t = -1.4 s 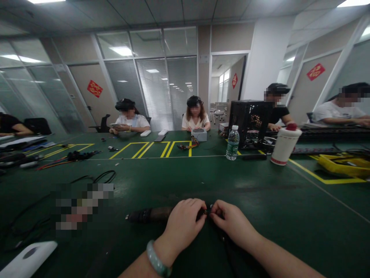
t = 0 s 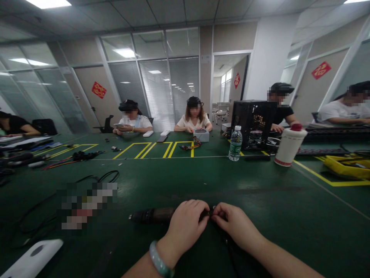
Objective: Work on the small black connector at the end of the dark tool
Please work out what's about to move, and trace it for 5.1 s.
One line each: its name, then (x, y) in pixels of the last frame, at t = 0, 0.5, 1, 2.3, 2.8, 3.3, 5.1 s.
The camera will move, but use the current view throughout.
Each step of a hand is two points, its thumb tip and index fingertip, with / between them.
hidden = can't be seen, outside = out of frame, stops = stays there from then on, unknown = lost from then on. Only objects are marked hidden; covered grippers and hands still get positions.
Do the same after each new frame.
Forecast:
left hand: (206, 216)/(209, 213) (207, 215)/(212, 215) (206, 217)/(209, 211) (203, 217)/(208, 215) (204, 217)/(208, 216) (203, 217)/(209, 216) (213, 232)/(220, 221)

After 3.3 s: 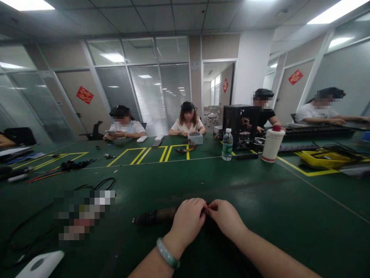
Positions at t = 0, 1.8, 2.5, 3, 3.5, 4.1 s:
dark electric screwdriver with cord: (172, 215) hidden hidden hidden (263, 196) (181, 206)
left hand: (203, 213)/(208, 210) (212, 224)/(218, 213) (213, 223)/(218, 213) (213, 223)/(218, 213) (214, 219)/(216, 194) (200, 199)/(202, 185)

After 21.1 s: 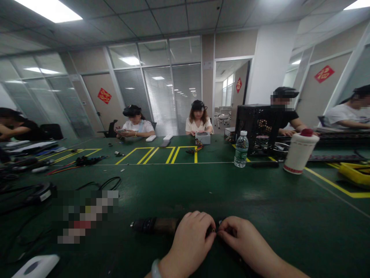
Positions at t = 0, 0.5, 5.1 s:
left hand: (213, 231)/(214, 231) (212, 234)/(215, 231) (222, 242)/(221, 211)

